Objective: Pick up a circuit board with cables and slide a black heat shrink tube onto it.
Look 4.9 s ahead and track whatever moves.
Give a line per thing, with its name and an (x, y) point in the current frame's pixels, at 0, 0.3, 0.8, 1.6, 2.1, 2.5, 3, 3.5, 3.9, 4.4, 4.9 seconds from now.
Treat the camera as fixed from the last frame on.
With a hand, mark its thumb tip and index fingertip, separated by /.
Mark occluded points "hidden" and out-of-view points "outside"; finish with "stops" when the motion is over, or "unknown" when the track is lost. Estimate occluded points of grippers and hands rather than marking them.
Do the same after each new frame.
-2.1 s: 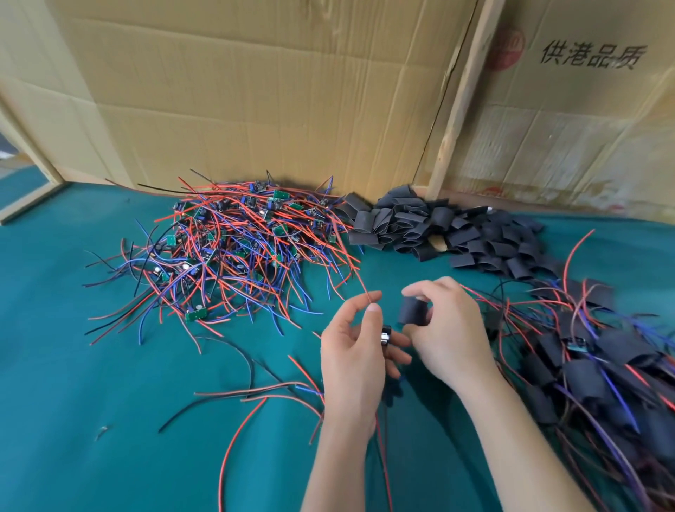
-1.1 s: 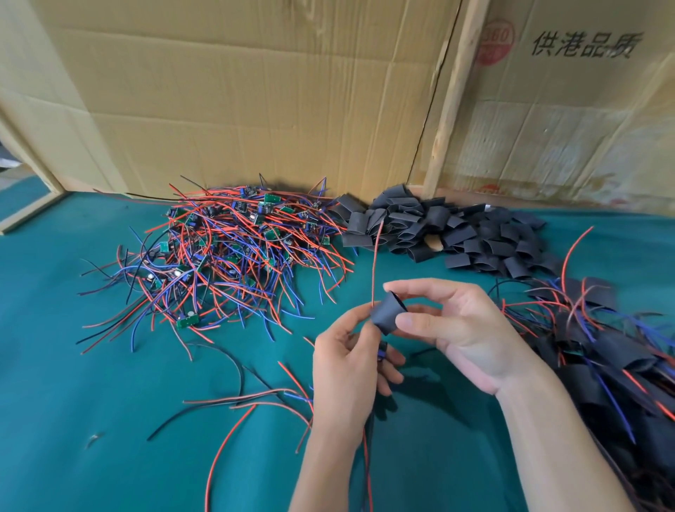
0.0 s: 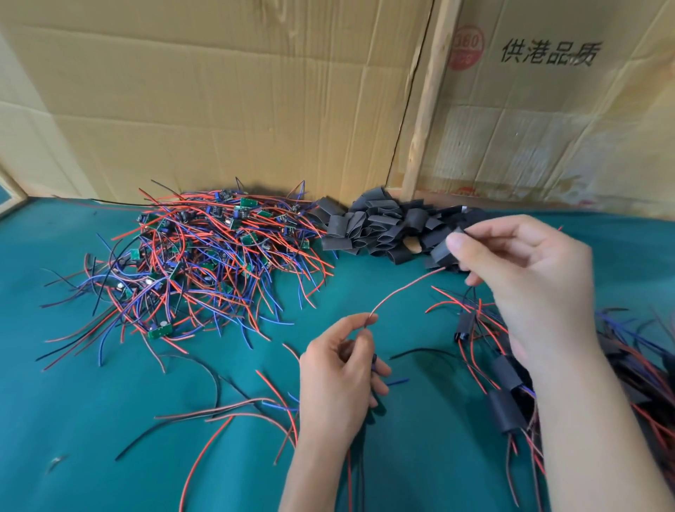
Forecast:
small circuit board with cables: (373, 361) (373, 362) (374, 343) (381, 356) (388, 340) (385, 336) (551, 342) hidden hidden hidden hidden
black heat shrink tube: (447, 251) (438, 258) (384, 305) (390, 331) (395, 318) (388, 329) (551, 339) hidden hidden hidden hidden
small circuit board with cables: hidden hidden hidden hidden hidden hidden hidden hidden hidden (269, 297) (318, 311)
left hand: (362, 331)/(380, 320) (362, 332)/(380, 320) (374, 337)/(384, 312) (379, 346)/(365, 311) (378, 343)/(380, 330) (382, 336)/(367, 322) (373, 340)/(379, 333) (358, 338)/(365, 329) (357, 340)/(369, 331) (305, 315)/(319, 309) (319, 317)/(320, 317)
right hand: (457, 236)/(468, 236) (448, 240)/(457, 243) (386, 296)/(398, 288) (386, 323)/(398, 317) (396, 308)/(405, 305) (385, 317)/(393, 308) (529, 338)/(557, 329) (298, 281)/(301, 281) (265, 272)/(265, 248) (324, 290)/(314, 300) (362, 397)/(354, 385)

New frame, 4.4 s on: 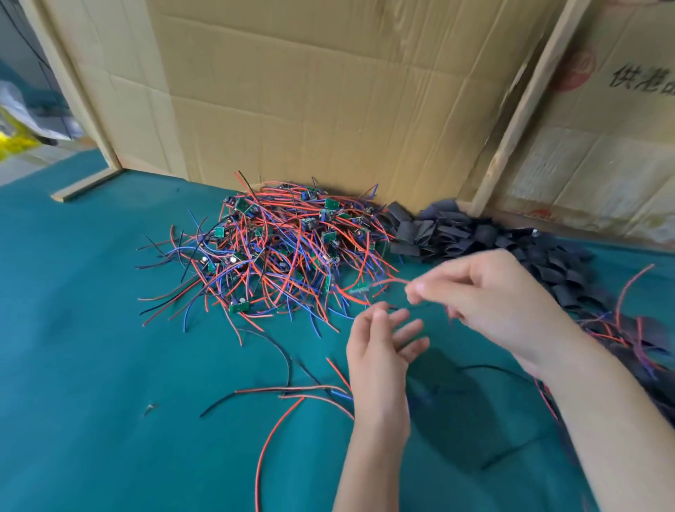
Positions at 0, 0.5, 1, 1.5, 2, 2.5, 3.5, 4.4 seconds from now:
small circuit board with cables: (361, 288) (395, 309) (417, 310) (536, 257) (422, 310) (425, 335) (432, 343) (428, 339)
left hand: (380, 312)/(393, 307) (394, 315)/(397, 315) (403, 320)/(419, 321) (387, 315)/(415, 338) (414, 309)/(420, 308) (418, 332)/(429, 327) (428, 324)/(438, 331) (417, 330)/(430, 332)
right hand: (414, 289)/(406, 297) (454, 398)/(441, 385) (416, 294)/(416, 298) (538, 244)/(525, 242) (428, 303)/(425, 301) (438, 292)/(439, 294) (433, 338)/(454, 348) (426, 331)/(436, 325)

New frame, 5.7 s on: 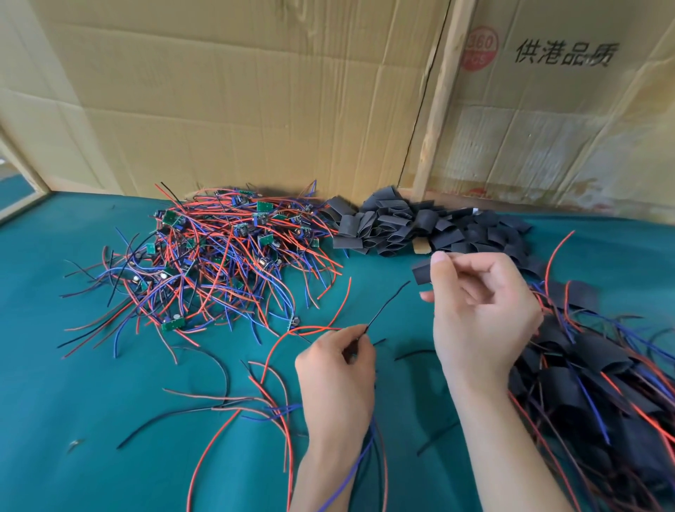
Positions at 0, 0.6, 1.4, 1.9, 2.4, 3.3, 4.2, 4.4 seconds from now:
small circuit board with cables: (352, 349) (353, 346) (382, 329) (389, 330) (386, 330) (386, 329) (387, 333) (398, 335)
black heat shrink tube: (424, 273) (387, 308) (413, 305) (409, 318) (409, 319) (410, 317) (401, 321) (401, 328)
left hand: (361, 338)/(374, 340) (377, 327)/(374, 315) (387, 342)/(374, 323) (385, 344)/(385, 326) (380, 344)/(382, 328) (381, 345)/(383, 330) (391, 345)/(382, 332) (398, 344)/(383, 333)
right hand: (447, 253)/(450, 267) (393, 288)/(427, 256) (415, 291)/(438, 268) (408, 302)/(423, 278) (409, 304)/(419, 281) (415, 303)/(415, 288) (406, 302)/(401, 295) (398, 308)/(393, 300)

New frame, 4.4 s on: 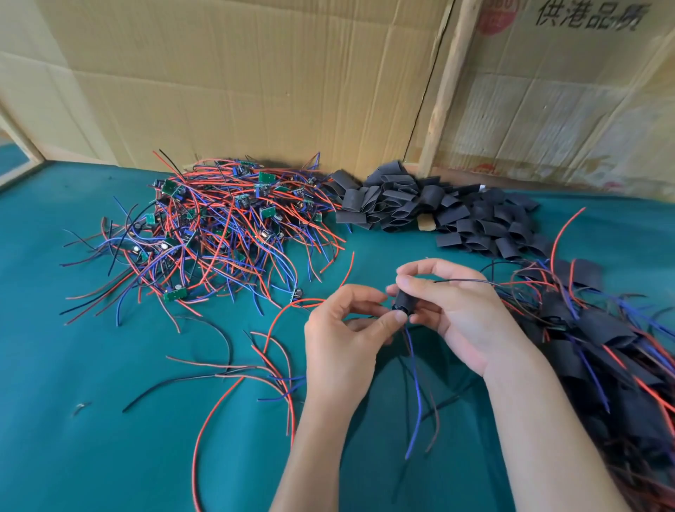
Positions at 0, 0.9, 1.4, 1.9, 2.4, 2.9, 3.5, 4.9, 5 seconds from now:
small circuit board with cables: (403, 307) (608, 299) hidden hidden hidden hidden hidden hidden hidden
black heat shrink tube: (406, 301) (608, 296) hidden hidden hidden hidden hidden hidden hidden
small circuit board with cables: (297, 293) (297, 293) (304, 254) (313, 196) (356, 140) (372, 297) (363, 310) (362, 314) (362, 317)
left hand: (403, 316)/(387, 305) (383, 306)/(390, 317) (390, 319)/(387, 331) (376, 311)/(372, 286) (296, 275)/(343, 268) (363, 284)/(387, 291) (345, 287)/(358, 286) (348, 291)/(354, 280) (347, 291)/(355, 281)
right hand: (404, 280)/(398, 273) (582, 298)/(590, 266) (284, 304)/(307, 285) (299, 201)/(313, 204) (339, 117)/(348, 118) (368, 314)/(344, 288) (362, 244)/(357, 233) (373, 314)/(374, 305) (372, 309)/(376, 295)

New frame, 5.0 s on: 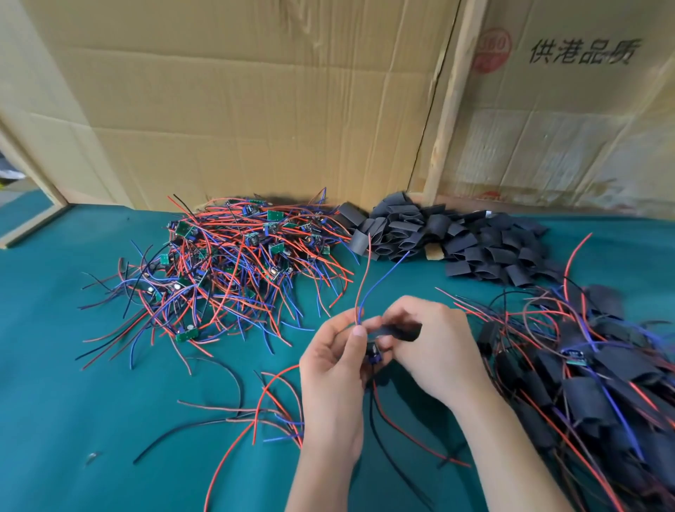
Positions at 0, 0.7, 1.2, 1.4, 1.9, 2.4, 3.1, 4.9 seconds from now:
small circuit board with cables: (372, 355) (387, 363) (394, 370) (392, 372) (393, 373) (397, 373) (407, 336) hidden
black heat shrink tube: (402, 331) (477, 272) (478, 265) (486, 264) (456, 283) (410, 313) (438, 295) hidden
left hand: (356, 328)/(364, 318) (373, 336)/(381, 325) (384, 342)/(399, 333) (387, 343)/(401, 333) (389, 342)/(402, 331) (398, 337)/(387, 325) (404, 352)/(406, 340) (401, 355)/(407, 365)
right hand: (383, 345)/(386, 330) (489, 270)/(499, 276) (487, 264)/(500, 274) (490, 264)/(510, 272) (458, 285)/(482, 276) (415, 318)/(416, 298) (447, 294)/(451, 276) (436, 323)/(427, 310)

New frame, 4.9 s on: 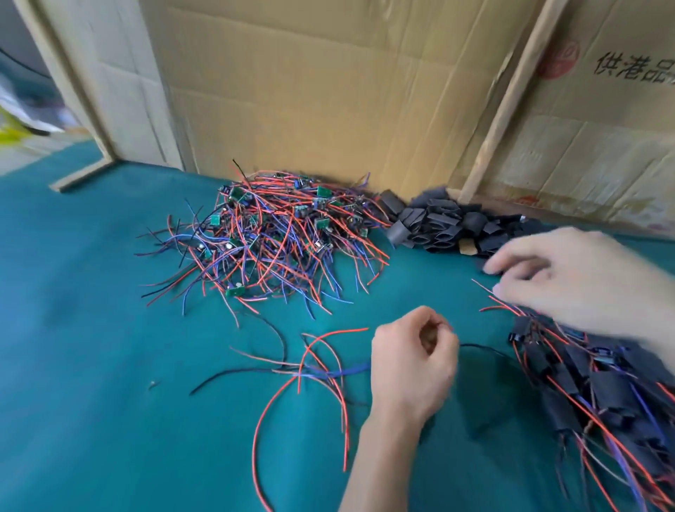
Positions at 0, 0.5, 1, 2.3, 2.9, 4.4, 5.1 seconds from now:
small circuit board with cables: hidden hidden (400, 273) (412, 310) (410, 318) (414, 322) (420, 334)
right hand: (490, 301)/(480, 290) (319, 247)/(317, 238) (399, 276)/(400, 274) (449, 364)/(435, 353) (444, 230)/(457, 242) (407, 314)/(440, 330) (428, 318)/(429, 304)

